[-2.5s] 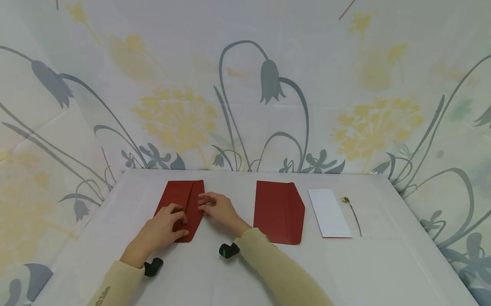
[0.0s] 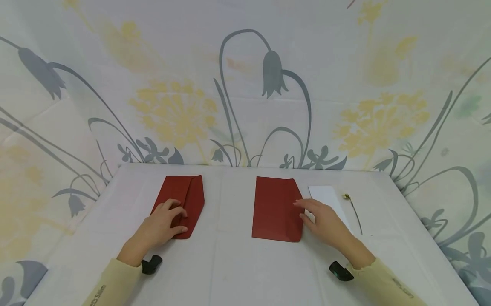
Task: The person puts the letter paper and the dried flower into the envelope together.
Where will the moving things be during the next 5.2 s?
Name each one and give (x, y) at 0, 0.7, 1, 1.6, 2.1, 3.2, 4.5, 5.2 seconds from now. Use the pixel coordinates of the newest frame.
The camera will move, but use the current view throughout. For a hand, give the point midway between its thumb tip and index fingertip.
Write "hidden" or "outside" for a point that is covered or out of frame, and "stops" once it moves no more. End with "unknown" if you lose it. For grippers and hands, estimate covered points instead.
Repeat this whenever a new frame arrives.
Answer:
left hand: (189, 223) (189, 222) (188, 220) (209, 216) (236, 219) (279, 198) (287, 213) (288, 213)
right hand: (299, 210) (297, 228) stops

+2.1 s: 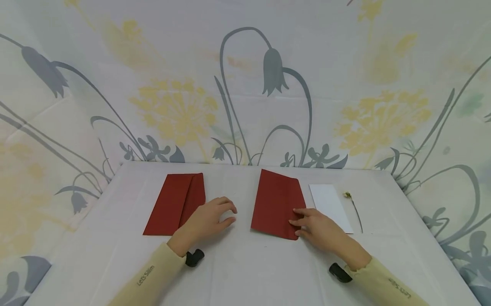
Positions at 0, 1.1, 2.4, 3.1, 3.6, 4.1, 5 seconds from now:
left hand: (237, 217) (279, 196) (287, 211) (289, 211) (285, 214) stops
right hand: (296, 228) (296, 227) (296, 228) (295, 228) (295, 227) (297, 227) (319, 211)

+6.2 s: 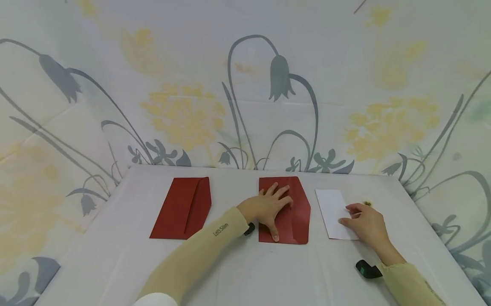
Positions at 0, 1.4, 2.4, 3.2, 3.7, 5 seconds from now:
white letter paper: (337, 214) (337, 212) (337, 213) (333, 202) (319, 206) (302, 215)
right hand: (344, 215) (347, 213) (349, 212) (349, 203) (333, 208) (314, 212)

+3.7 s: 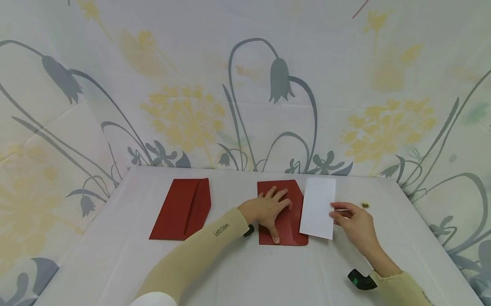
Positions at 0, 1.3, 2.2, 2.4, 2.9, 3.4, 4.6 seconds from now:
white letter paper: (318, 207) (301, 216) (293, 213) (292, 212) (289, 212) (282, 211) hidden
right hand: (332, 209) (313, 213) (301, 209) (299, 209) (297, 209) (292, 209) (293, 203)

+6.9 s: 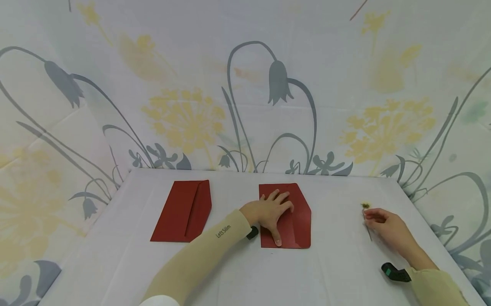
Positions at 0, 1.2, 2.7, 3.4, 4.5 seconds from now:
dried yellow flower: (366, 221) (356, 216) (359, 214) (358, 212) (329, 210)
right hand: (364, 216) (360, 218) (361, 217) (358, 214) (329, 214)

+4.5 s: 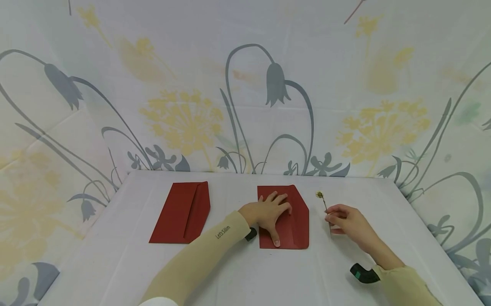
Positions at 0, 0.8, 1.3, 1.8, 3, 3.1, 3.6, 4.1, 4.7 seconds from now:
dried yellow flower: (327, 210) (308, 205) (296, 204) (295, 206) (293, 208) (292, 206) (291, 211) stops
right hand: (327, 214) (308, 207) (297, 205) (295, 206) (296, 207) (295, 209) (291, 215) (292, 214) (297, 204)

